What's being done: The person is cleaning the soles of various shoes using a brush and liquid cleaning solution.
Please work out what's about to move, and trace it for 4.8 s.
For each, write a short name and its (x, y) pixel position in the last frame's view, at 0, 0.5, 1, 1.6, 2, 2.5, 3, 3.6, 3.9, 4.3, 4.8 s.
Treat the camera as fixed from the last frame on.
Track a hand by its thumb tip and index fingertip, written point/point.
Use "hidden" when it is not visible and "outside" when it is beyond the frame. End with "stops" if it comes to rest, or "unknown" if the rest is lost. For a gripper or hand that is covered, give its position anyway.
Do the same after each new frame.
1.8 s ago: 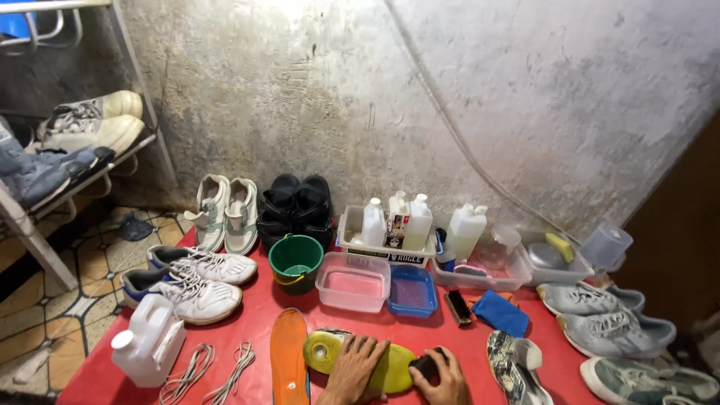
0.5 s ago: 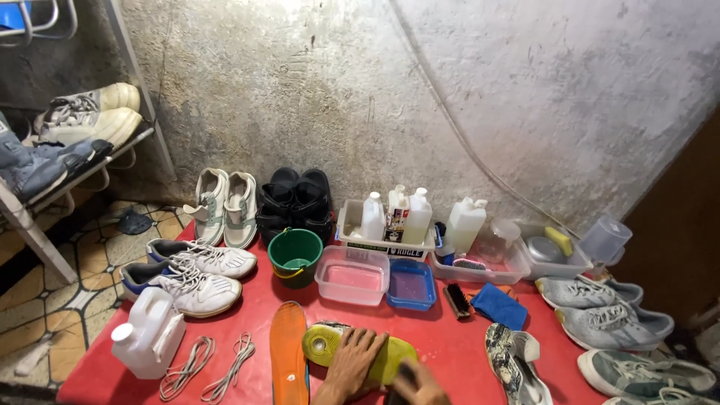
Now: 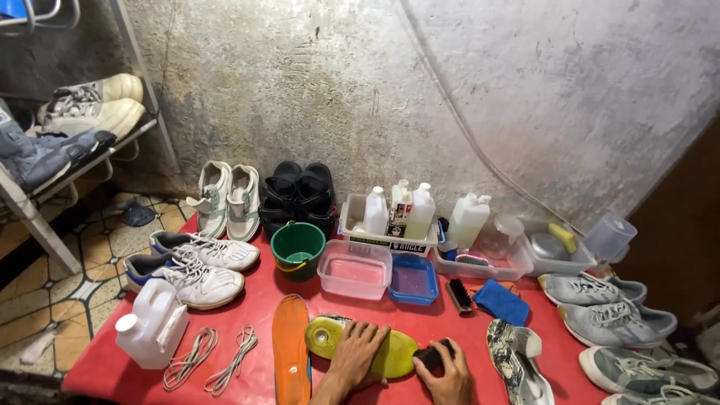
black scrub brush: (432, 357) (414, 370) (410, 374) (414, 364) (403, 375) (414, 364) (425, 357) (425, 353) (429, 350) (418, 358) (436, 348)
left hand: (386, 388)/(387, 326) (389, 387)/(388, 325) (389, 384)/(389, 326) (376, 365)/(390, 319) (375, 366)/(393, 320) (375, 375)/(392, 319) (380, 382)/(386, 325) stops
right hand: (416, 360)/(431, 343) (398, 388)/(409, 354) (405, 365)/(416, 348) (392, 383)/(405, 352) (398, 371)/(406, 352) (395, 378)/(403, 350) (407, 366)/(421, 345) (409, 365)/(421, 343) (412, 362)/(428, 335) (401, 369)/(414, 345) (419, 351)/(435, 336)

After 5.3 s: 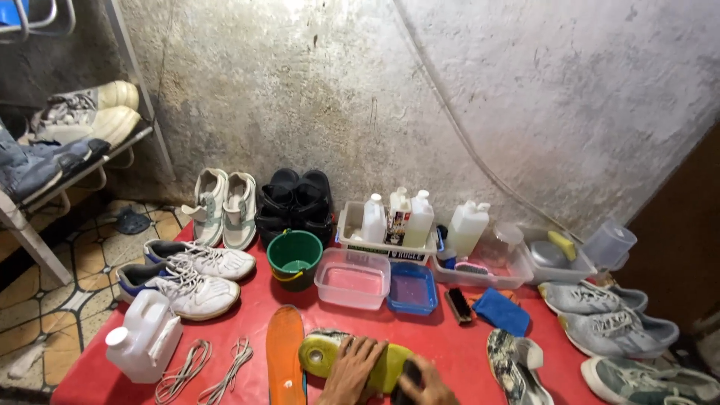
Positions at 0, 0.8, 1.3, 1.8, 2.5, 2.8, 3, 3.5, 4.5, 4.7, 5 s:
black scrub brush: (407, 381) (417, 364) (413, 373) (417, 379) (413, 384) (424, 374) (422, 376) (432, 368) (412, 375) (424, 363) (424, 358)
sneaker with yellow sole: (357, 362) (357, 362) (357, 360) (356, 362) (359, 362) (358, 361) (358, 359) (360, 351) (363, 345) stops
left hand: (382, 392)/(386, 340) (383, 401)/(385, 340) (378, 394)/(385, 340) (374, 393)/(385, 342) (379, 393)/(386, 340) (379, 395)/(386, 335) outside/(386, 332) (382, 402)/(389, 327) (380, 377)/(388, 332) (375, 349)/(386, 331) (382, 395)/(387, 329)
right hand: (403, 383)/(408, 356) (397, 373)/(414, 352) (410, 364)/(416, 348) (412, 366)/(422, 353) (404, 384)/(418, 362) (403, 384)/(428, 359) (403, 380)/(423, 369) (418, 376)/(435, 349) (405, 370)/(422, 349) stops

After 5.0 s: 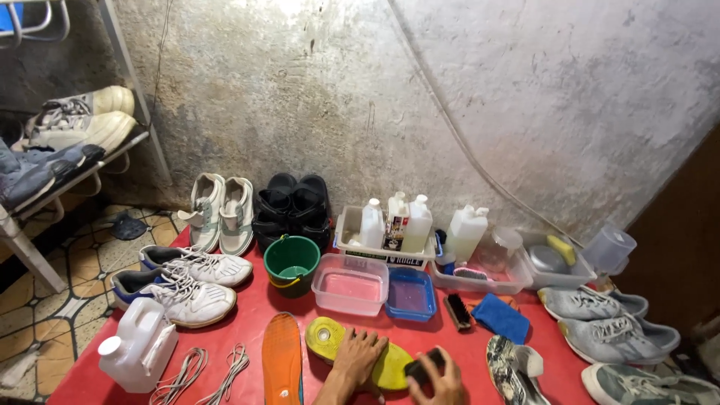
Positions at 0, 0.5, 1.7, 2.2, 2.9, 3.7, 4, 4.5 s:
black scrub brush: (423, 367) (421, 377) (418, 372) (415, 379) (412, 381) (427, 292) (415, 291) (412, 292)
left hand: (381, 404)/(386, 336) (377, 404)/(385, 337) (383, 400)/(384, 340) (373, 396)/(383, 344) (377, 398)/(381, 342) (381, 360)/(384, 344) (381, 346)/(386, 347) (382, 346)/(385, 345)
right hand: (409, 379)/(418, 353) (416, 368)/(428, 355) (408, 388)/(412, 359) (411, 372)/(425, 351) (400, 375)/(419, 356) (418, 291)/(430, 281) (405, 299)/(417, 276) (402, 301)/(414, 280)

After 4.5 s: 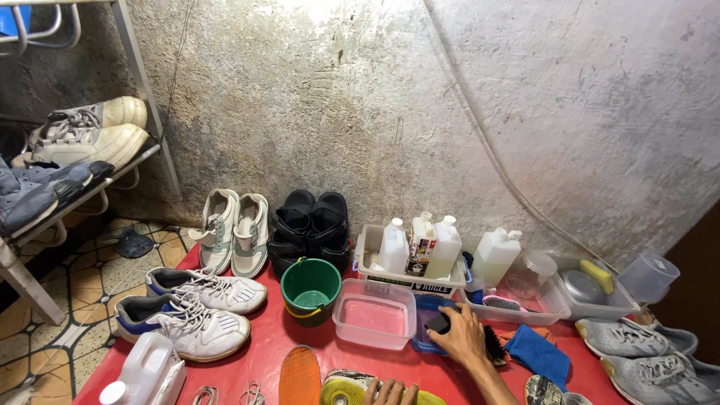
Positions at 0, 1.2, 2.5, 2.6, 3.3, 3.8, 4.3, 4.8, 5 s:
black scrub brush: (440, 322) (458, 334) (457, 387) outside outside outside outside outside outside
sneaker with yellow sole: (382, 394) (384, 398) outside outside outside stops
left hand: (412, 387)/(415, 385) (409, 387)/(412, 386) outside/(412, 380) outside/(414, 380) outside/(408, 383) outside/(406, 383) outside/(408, 379) outside/(408, 373) outside/(408, 372)
right hand: (429, 332)/(441, 308) (444, 340)/(456, 324) (469, 384)/(464, 374) outside/(454, 393) outside outside/(444, 400) outside outside outside/(451, 400)

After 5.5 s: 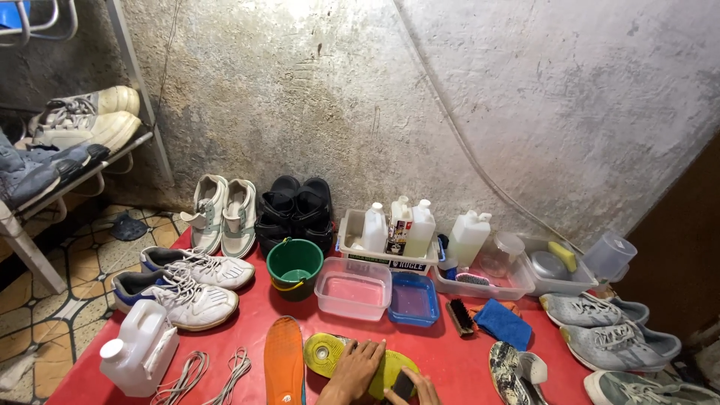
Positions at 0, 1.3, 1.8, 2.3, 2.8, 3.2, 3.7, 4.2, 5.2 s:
black scrub brush: (402, 387) (407, 367) (414, 357) (409, 372) (425, 364) (420, 368) (413, 380) (423, 364) (406, 381)
left hand: (375, 372)/(385, 340) (380, 395)/(386, 334) (367, 357)/(385, 333) (379, 397)/(383, 333) (379, 398)/(384, 334) (379, 400)/(384, 334) (381, 397)/(385, 334) (381, 399)/(385, 335) (376, 388)/(383, 335)
right hand: (386, 393)/(389, 380) (394, 388)/(400, 357) (400, 374)/(408, 347) (396, 393)/(403, 366) (411, 379)/(420, 352) (404, 383)/(415, 357) (402, 401)/(407, 372) (408, 379)/(420, 352) (394, 400)/(398, 370)

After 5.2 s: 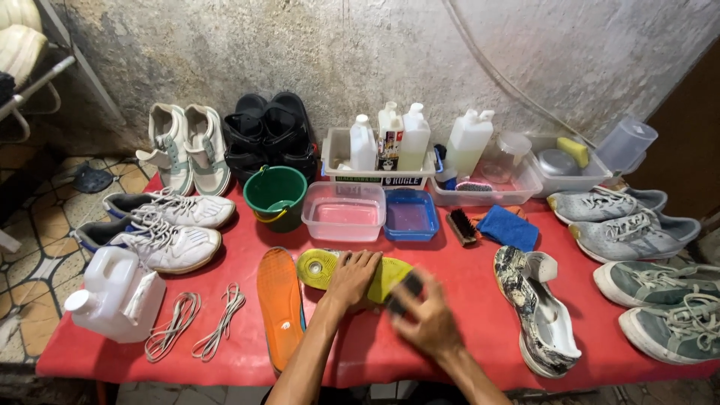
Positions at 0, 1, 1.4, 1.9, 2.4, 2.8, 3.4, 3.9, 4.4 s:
black scrub brush: (404, 294) (403, 284) (411, 270) (402, 282) (424, 263) (418, 270) (425, 263) (415, 266) (402, 287)
right hand: (394, 313)/(395, 284) (394, 309)/(389, 277) (400, 288)/(403, 262) (389, 303)/(390, 272) (410, 274)/(420, 247) (404, 284)/(412, 254) (410, 270)/(420, 245) (402, 284)/(405, 254) (389, 307)/(391, 278)

